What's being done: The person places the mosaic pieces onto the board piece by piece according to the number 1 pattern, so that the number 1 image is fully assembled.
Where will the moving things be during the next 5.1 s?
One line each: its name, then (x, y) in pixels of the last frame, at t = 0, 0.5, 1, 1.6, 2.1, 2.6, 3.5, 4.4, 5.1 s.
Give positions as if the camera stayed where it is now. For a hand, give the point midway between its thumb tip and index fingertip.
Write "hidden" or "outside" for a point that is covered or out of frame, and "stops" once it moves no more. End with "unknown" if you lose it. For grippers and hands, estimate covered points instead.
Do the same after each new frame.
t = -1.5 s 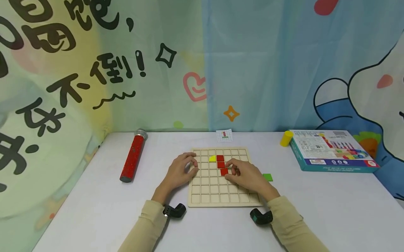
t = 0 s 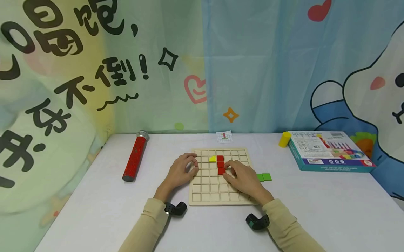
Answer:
green square tile: (267, 176) (267, 176) (267, 176) (267, 176) (266, 177) (266, 176) (261, 169) (250, 167) (235, 169)
right hand: (228, 171) (229, 171) (230, 171) (257, 173) (268, 175) (269, 176) (263, 167) (251, 166) (240, 170)

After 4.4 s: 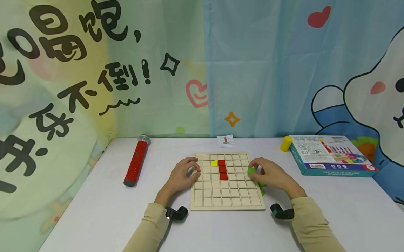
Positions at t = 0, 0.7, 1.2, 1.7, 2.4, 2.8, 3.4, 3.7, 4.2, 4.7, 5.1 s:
green square tile: (251, 171) (237, 173) (228, 177) (221, 182) (217, 183) (218, 182) (221, 180) stops
green square tile: (263, 192) (263, 192) (263, 192) (263, 192) (263, 192) (263, 192) (263, 192) (263, 191) (263, 185) (264, 176) (264, 175)
green square tile: (261, 184) (261, 184) (261, 184) (261, 184) (261, 184) (261, 184) (261, 183) (261, 183) (261, 178) (260, 170) (262, 168)
right hand: (253, 170) (241, 174) (232, 178) (225, 182) (221, 184) (222, 184) (257, 180) (263, 183) (267, 177) (267, 170) (267, 175)

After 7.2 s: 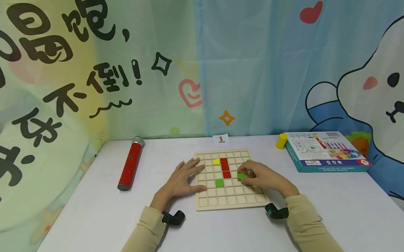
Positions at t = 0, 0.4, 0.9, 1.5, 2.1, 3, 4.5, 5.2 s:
green square tile: (241, 176) (235, 179) (233, 181) (231, 181) (230, 182) stops
right hand: (244, 175) (239, 177) (236, 179) (234, 181) (233, 182) (233, 181) (259, 170) (264, 169)

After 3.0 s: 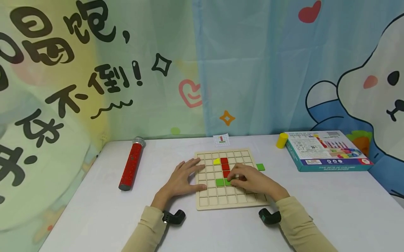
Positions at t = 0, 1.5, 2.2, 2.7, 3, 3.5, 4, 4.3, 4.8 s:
green square tile: (260, 167) (261, 169) (261, 169) (263, 170) (263, 170) (261, 169) (254, 173) (249, 176) (245, 179)
right hand: (234, 180) (260, 170) (264, 169) (266, 169) (266, 169) (265, 168) (257, 172) (254, 175) (250, 178)

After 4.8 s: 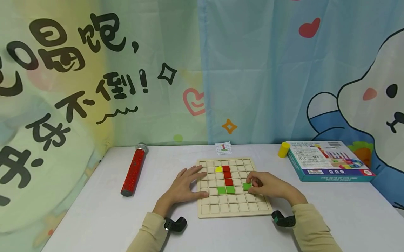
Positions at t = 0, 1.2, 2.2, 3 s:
green square tile: (247, 186) (241, 190) (239, 189) hidden

